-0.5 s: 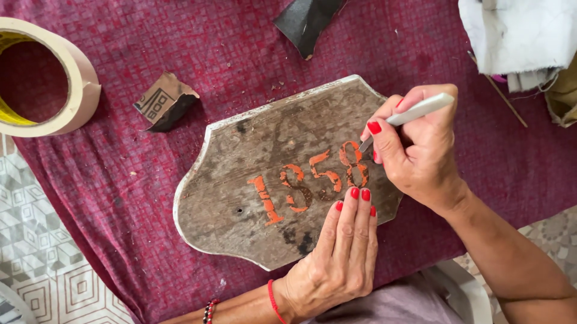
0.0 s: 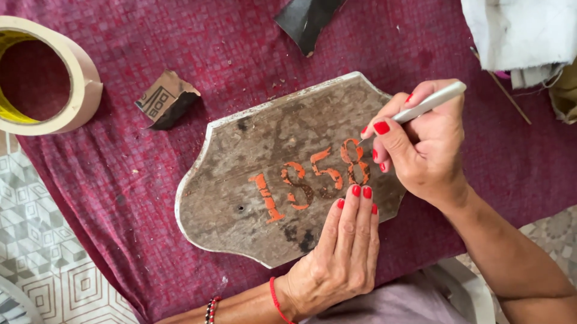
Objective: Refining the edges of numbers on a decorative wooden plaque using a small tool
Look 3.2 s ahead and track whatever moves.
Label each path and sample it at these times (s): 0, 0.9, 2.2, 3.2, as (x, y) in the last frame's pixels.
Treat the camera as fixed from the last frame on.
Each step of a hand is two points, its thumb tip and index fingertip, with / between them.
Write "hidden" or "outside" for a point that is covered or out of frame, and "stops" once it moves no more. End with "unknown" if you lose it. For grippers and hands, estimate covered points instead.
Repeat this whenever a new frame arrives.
right hand: (382, 118)/(411, 106) (380, 120)/(405, 108) (391, 116)/(417, 106) (379, 123)/(401, 117)

